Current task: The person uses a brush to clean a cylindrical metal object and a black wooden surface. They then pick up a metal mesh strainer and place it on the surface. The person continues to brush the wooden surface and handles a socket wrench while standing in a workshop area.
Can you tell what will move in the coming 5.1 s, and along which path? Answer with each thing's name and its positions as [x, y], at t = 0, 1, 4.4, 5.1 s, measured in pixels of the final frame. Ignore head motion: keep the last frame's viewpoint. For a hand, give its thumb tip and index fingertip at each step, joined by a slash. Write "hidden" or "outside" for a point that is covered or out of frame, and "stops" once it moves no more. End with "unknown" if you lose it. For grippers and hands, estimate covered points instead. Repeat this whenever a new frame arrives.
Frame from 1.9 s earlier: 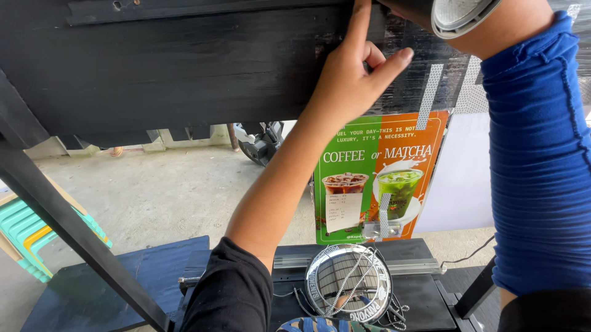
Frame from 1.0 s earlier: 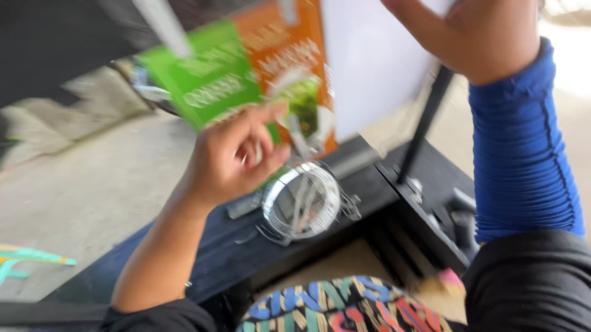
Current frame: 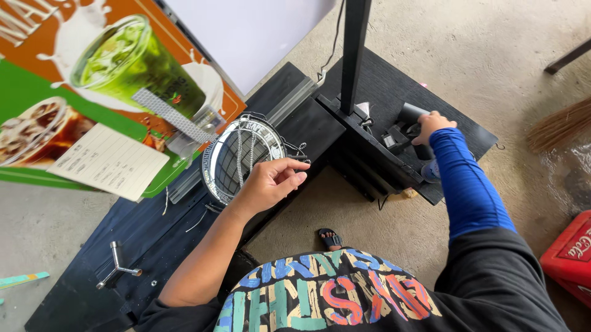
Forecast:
left hand: [304, 177]/[307, 169] [103, 255]/[91, 221] unknown
right hand: [410, 143]/[419, 120] [109, 217]/[55, 148] unknown

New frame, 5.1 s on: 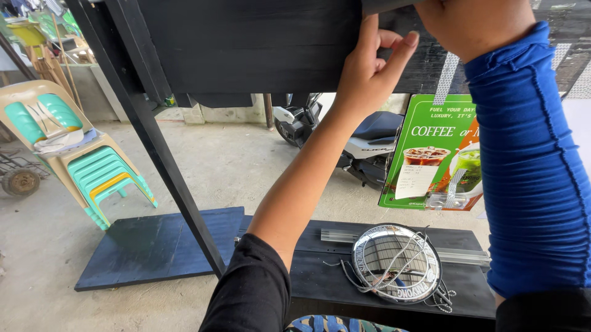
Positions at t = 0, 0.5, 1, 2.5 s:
left hand: [417, 42]/[387, 7] [398, 23]/[381, 44] [391, 133]/[383, 96] [451, 320]/[453, 306]

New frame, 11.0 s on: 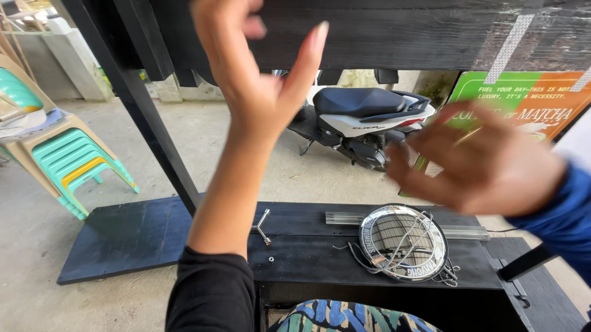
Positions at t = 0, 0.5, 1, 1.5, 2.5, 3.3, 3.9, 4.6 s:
right hand: [410, 156]/[400, 146] [377, 220]/[378, 200] [511, 104]/[533, 99] [353, 234]/[354, 248] outside outside [459, 278]/[458, 270] [438, 226]/[443, 241]

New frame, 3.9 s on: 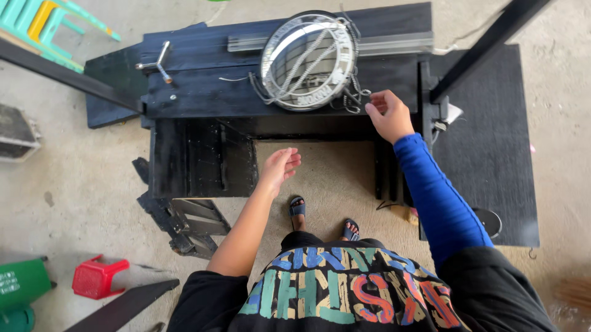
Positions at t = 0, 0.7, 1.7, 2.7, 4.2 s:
round shiny metal mesh strainer with chains: [308, 61] [308, 54] [327, 121] [574, 165] [522, 169]
white-bristled paintbrush: [448, 117] [448, 117] [448, 117] [448, 117] [406, 121]
left hand: [289, 151]/[295, 153] [245, 125]/[255, 127] [246, 90]/[283, 94] [453, 162]/[440, 163] [392, 157]/[375, 161]
right hand: [367, 105]/[373, 96] [356, 40]/[369, 60] [414, 135]/[391, 135] outside/[585, 194] [394, 153]/[388, 130]

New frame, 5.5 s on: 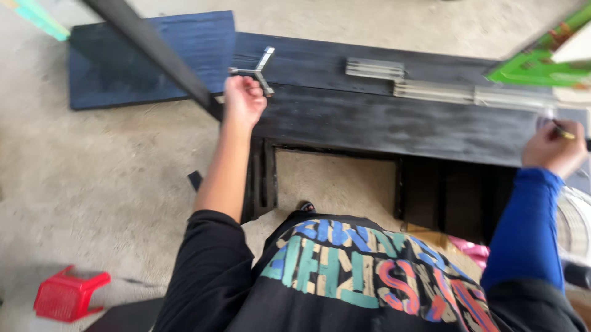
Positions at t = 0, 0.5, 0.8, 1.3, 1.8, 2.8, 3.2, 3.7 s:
white-bristled paintbrush: [552, 124] [336, 122] [494, 143] [438, 158] [427, 141] [350, 98] [364, 80] [268, 102]
Y-shaped metal socket wrench: [258, 72] [255, 71] [248, 64] [256, 114] [250, 144] [197, 197] [198, 190] [204, 205]
left hand: [242, 72]/[248, 78] [263, 73]/[250, 80] [252, 60]/[246, 68] [263, 115]/[265, 126] [256, 149]/[259, 157] [206, 196]/[212, 206] [205, 188]/[211, 199] [210, 201]/[216, 214]
right hand: [545, 128]/[545, 126] [363, 143]/[364, 133] [463, 145]/[462, 151] [407, 168]/[406, 169] [397, 149]/[393, 148] [318, 123]/[321, 123] [326, 103]/[333, 100] [268, 124]/[266, 117]

